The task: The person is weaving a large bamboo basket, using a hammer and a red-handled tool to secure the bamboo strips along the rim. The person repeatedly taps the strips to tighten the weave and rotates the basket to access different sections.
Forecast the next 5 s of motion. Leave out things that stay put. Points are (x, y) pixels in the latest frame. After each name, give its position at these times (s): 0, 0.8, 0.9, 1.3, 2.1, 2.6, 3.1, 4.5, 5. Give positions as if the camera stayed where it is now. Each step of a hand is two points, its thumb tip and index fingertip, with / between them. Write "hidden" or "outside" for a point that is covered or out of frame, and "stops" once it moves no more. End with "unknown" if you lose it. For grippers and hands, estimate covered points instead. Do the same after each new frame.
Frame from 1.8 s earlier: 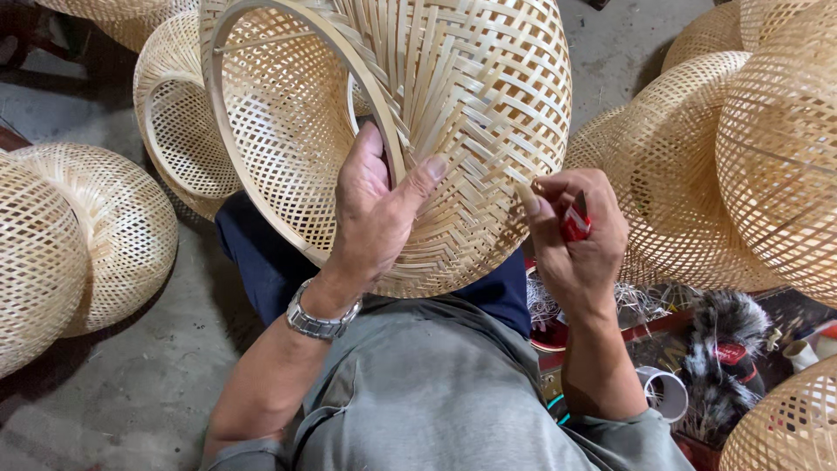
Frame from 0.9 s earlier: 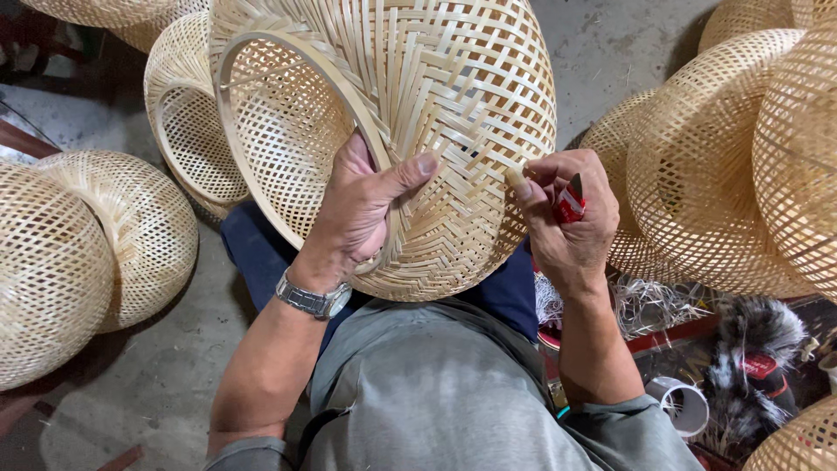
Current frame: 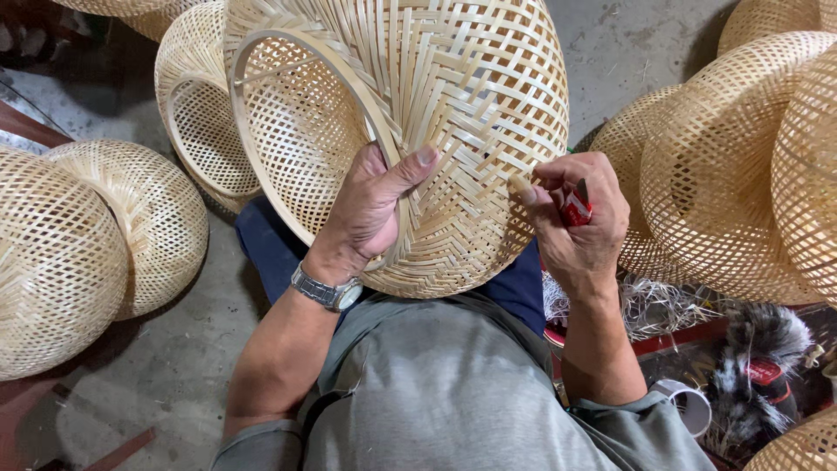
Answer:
large woven bamboo basket: (399, 131) (385, 134) (385, 136) (387, 134) (385, 127) (384, 127) (382, 126) (374, 125) (374, 124)
long-handled knife with red band: (578, 208) (568, 213) (566, 211) (565, 215) (596, 190) (605, 188) (562, 213) (567, 228) (565, 225)
left hand: (428, 151)/(443, 126) (425, 169)/(440, 138) (425, 170)/(443, 140) (425, 173)/(443, 145) (420, 176)/(438, 145) (418, 178)/(434, 140) (414, 143)/(422, 97) (439, 177)/(454, 161) (438, 175)/(454, 157)
right hand: (518, 187)/(542, 174) (509, 219)/(498, 170) (509, 222)/(496, 171) (503, 220)/(486, 173) (546, 156)/(541, 128) (540, 150)/(552, 119) (515, 214)/(571, 133) (511, 198)/(510, 167) (512, 195)/(507, 163)

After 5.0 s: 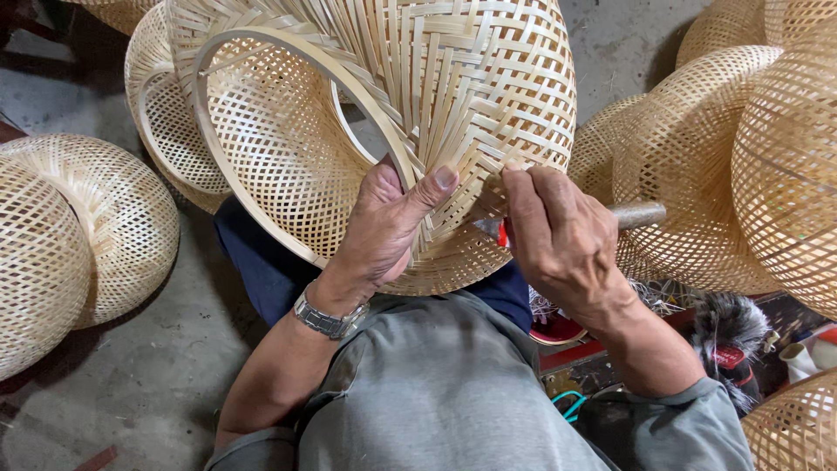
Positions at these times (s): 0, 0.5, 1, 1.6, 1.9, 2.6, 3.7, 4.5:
large woven bamboo basket: (379, 122) (376, 121) (384, 123) (387, 124) (387, 124) (404, 135) (400, 134) (390, 122)
long-handled knife with red band: (570, 224) (559, 226) (555, 221) (550, 223) (539, 224) (553, 249) (634, 270) (652, 238)
left hand: (445, 174)/(459, 156) (446, 178)/(460, 164) (452, 182)/(466, 151) (448, 183)/(460, 157) (442, 176)/(450, 150) (454, 163)/(457, 138) (474, 175)/(427, 124) (474, 167)/(425, 131)
right hand: (516, 195)/(514, 163) (509, 196)/(509, 162) (505, 204)/(510, 167) (487, 202)/(502, 166) (505, 193)/(514, 161) (517, 209)/(525, 183) (543, 239)/(554, 198) (535, 226)/(558, 202)

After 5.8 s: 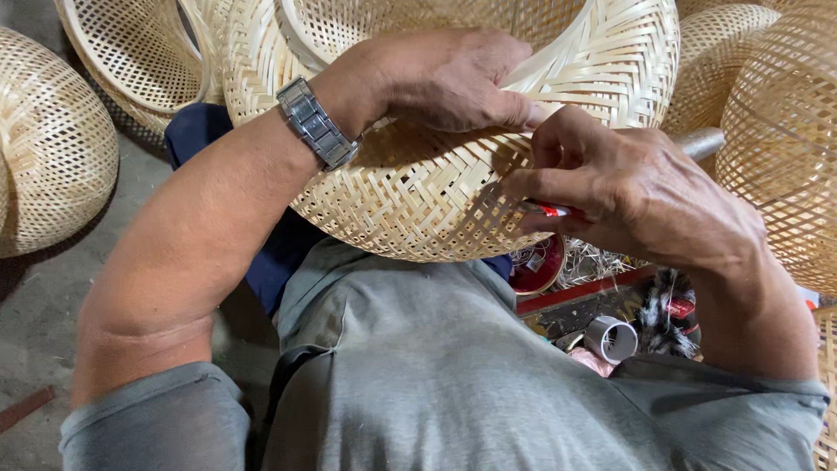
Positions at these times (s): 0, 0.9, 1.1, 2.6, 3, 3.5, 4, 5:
large woven bamboo basket: (451, 79) (458, 80) (465, 79) (387, 48) (395, 18) (405, 11) (401, 15) (396, 7)
long-handled knife with red band: (619, 177) (624, 176) (617, 175) (604, 76) (581, 191) (608, 181) (605, 170) (654, 165)
left hand: (536, 111)/(506, 102) (546, 123)/(517, 112) (543, 124)/(521, 110) (453, 67)/outside (476, 100)/(444, 33) (445, 126)/(446, 60) (435, 114)/(445, 75) (438, 126)/(450, 85)
right hand: (529, 227)/(508, 195) (532, 213)/(503, 195) (529, 216)/(506, 193) (569, 57)/(578, 11) (542, 134)/(558, 116) (551, 128)/(572, 115) (538, 138)/(562, 105) (568, 148)/(565, 113)

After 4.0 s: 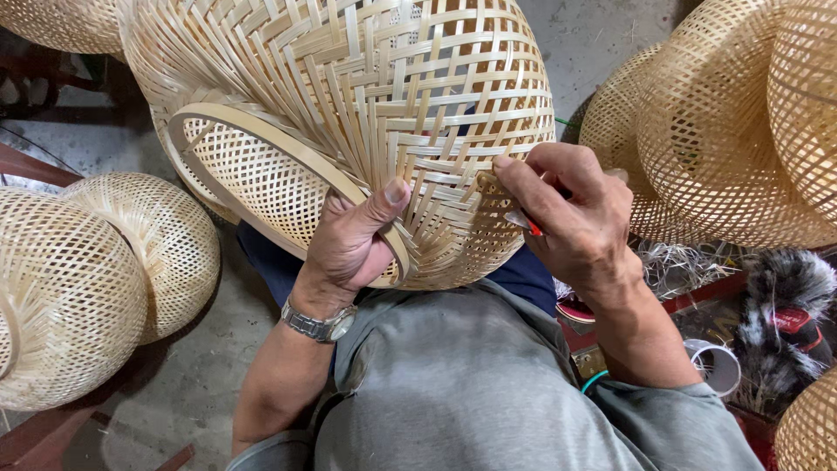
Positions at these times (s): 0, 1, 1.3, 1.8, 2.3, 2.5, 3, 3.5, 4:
large woven bamboo basket: (347, 122) (338, 119) (333, 121) (331, 123) (331, 125) (329, 124) (332, 125) (326, 132) (322, 139)
long-handled knife with red band: (562, 209) (598, 202) (615, 201) (585, 208) (574, 215) (569, 218) (559, 228) (524, 253) (503, 250)
left hand: (393, 188)/(402, 152) (399, 197)/(409, 159) (401, 202)/(417, 168) (395, 206)/(411, 165) (394, 203)/(410, 170) (392, 204)/(409, 173) (396, 205)/(409, 180) (394, 206)/(406, 171) (399, 218)/(412, 169)
right hand: (496, 189)/(501, 160) (517, 197)/(498, 170) (519, 204)/(501, 172) (509, 193)/(494, 168) (502, 198)/(492, 169) (499, 197)/(492, 170) (498, 190)/(498, 167) (494, 212)/(486, 183) (464, 236)/(442, 196)

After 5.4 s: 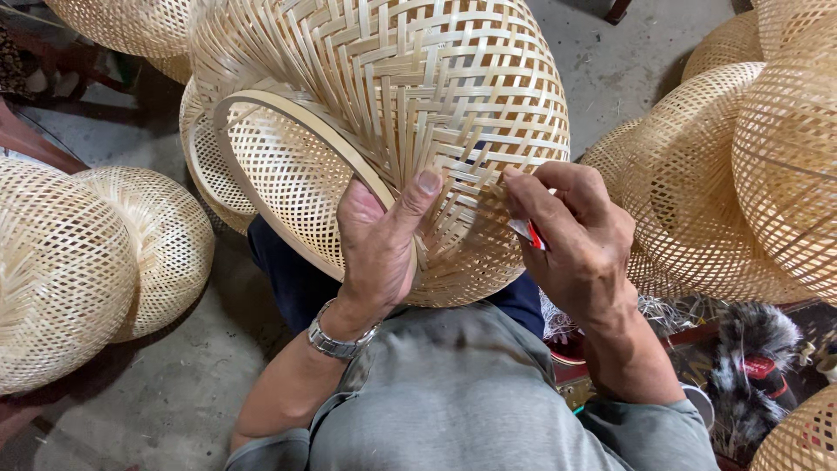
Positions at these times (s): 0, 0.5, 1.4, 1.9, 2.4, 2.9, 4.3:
large woven bamboo basket: (383, 140) (376, 140) (373, 140) (371, 137) (353, 134) stops
long-handled knife with red band: (544, 234) (592, 218) (596, 224) (649, 253) (648, 259) (671, 249) (633, 254)
left hand: (426, 182)/(419, 143) (418, 189)/(426, 144) (421, 195)/(426, 150) (438, 191)/(446, 152) (441, 200)/(450, 162) (443, 198)/(449, 160) (450, 199)/(456, 166)
right hand: (512, 201)/(512, 174) (520, 199)/(517, 175) (524, 213)/(523, 187) (558, 231)/(565, 182) (543, 237)/(555, 225) (559, 223)/(586, 229) (551, 212)/(563, 191)

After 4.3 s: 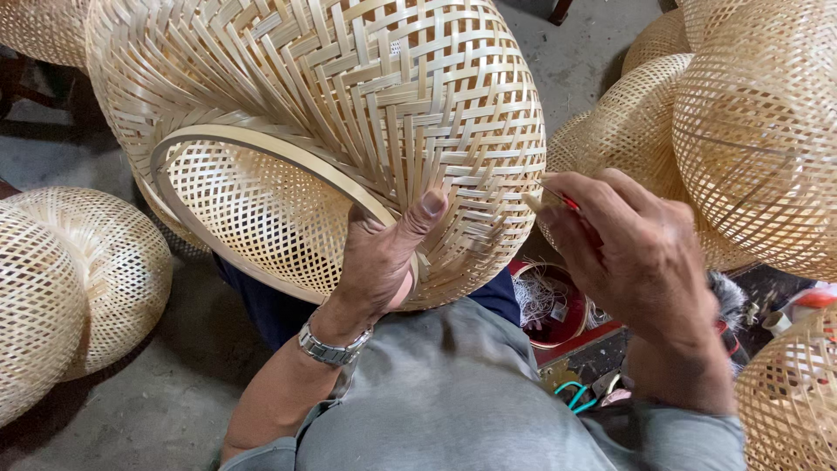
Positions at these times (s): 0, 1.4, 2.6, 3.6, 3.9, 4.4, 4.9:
long-handled knife with red band: (615, 242) (545, 239) (575, 224) (594, 204) (588, 206) (650, 247) (658, 245)
left hand: (433, 203)/(435, 169) (432, 205)/(433, 163) (415, 193)/(418, 159) (412, 210)/(419, 171) (411, 212)/(421, 179) (422, 224)/(421, 179) (436, 226)/(431, 182)
right hand: (533, 208)/(542, 186) (487, 223)/(479, 189) (513, 201)/(531, 175) (510, 207)/(485, 178) (499, 206)/(483, 171) (530, 246)/(541, 220) (525, 233)/(543, 217)

